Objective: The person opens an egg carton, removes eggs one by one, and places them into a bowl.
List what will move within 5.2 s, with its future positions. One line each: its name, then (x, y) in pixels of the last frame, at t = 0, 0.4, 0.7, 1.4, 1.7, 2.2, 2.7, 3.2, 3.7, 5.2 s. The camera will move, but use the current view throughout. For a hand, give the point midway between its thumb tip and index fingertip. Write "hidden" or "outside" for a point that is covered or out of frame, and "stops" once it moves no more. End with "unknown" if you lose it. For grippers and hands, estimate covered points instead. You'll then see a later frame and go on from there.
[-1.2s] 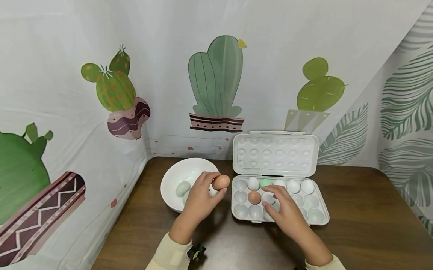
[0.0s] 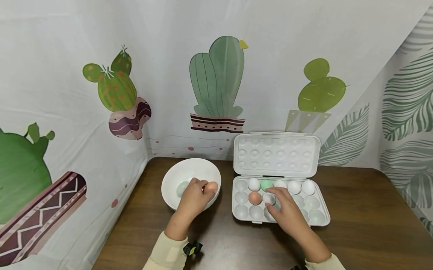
brown egg: (211, 187) (211, 189) (211, 191) (210, 193) (210, 193) (209, 193) (208, 194) hidden hidden (204, 197)
white egg: (269, 199) (269, 199) (269, 199) (269, 199) (268, 198) (269, 198) (269, 198) (269, 197) (267, 195) (254, 202)
left hand: (205, 187) (206, 188) (206, 188) (202, 194) (204, 193) (204, 193) (203, 190) (205, 186) (217, 182) (243, 201)
right hand: (262, 197) (261, 197) (261, 197) (262, 198) (262, 198) (262, 198) (263, 198) (263, 196) (262, 193) (250, 200)

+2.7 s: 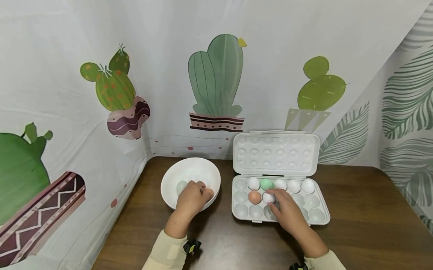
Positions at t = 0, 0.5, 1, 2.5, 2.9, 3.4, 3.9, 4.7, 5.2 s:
white egg: (269, 197) (268, 196) (267, 194) (254, 201) (251, 203) (250, 204) (245, 199) (224, 182) (216, 179)
left hand: (203, 189) (204, 185) (216, 182) (243, 200) (247, 203) (248, 204) (243, 200) (222, 182) (213, 178)
right hand: (262, 197) (263, 196) (262, 192) (250, 199) (247, 201) (246, 202) (250, 199) (271, 186) (284, 181)

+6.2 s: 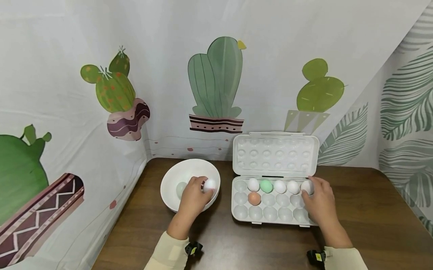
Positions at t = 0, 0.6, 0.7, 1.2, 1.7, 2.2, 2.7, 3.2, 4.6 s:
white egg: (306, 187) (307, 187) (307, 187) (306, 187) (307, 187) (308, 187) (307, 186) (309, 185) (294, 182)
left hand: (205, 184) (206, 187) (206, 188) (206, 189) (206, 189) (205, 188) (205, 185) (205, 182) (220, 182)
right hand: (301, 183) (302, 186) (302, 187) (302, 186) (302, 186) (302, 186) (304, 184) (305, 182) (289, 181)

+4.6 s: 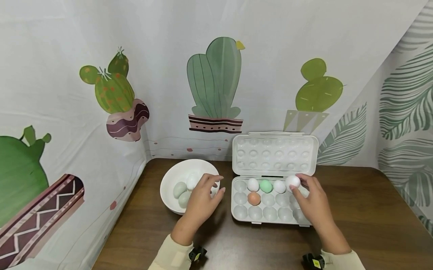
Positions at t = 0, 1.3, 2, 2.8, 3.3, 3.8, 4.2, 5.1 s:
white egg: (293, 182) (258, 199) (252, 205) (251, 205) (246, 201) (236, 192) (227, 186) (212, 181)
left hand: (220, 183) (242, 200) (247, 204) (249, 204) (242, 203) (233, 192) (225, 187) (210, 180)
right hand: (289, 181) (254, 199) (247, 204) (246, 204) (250, 200) (259, 194) (265, 190) (279, 185)

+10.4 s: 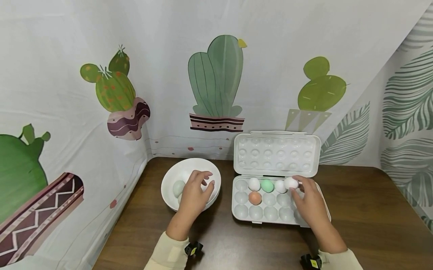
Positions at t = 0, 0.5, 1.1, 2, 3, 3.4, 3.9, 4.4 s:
white egg: (291, 183) (285, 185) (273, 190) (257, 199) (251, 205) (250, 205) (249, 205) (243, 199)
left hand: (208, 178) (219, 181) (228, 188) (239, 198) (248, 204) (249, 204) (248, 203) (240, 199)
right hand: (287, 183) (281, 184) (270, 188) (254, 199) (247, 204) stops

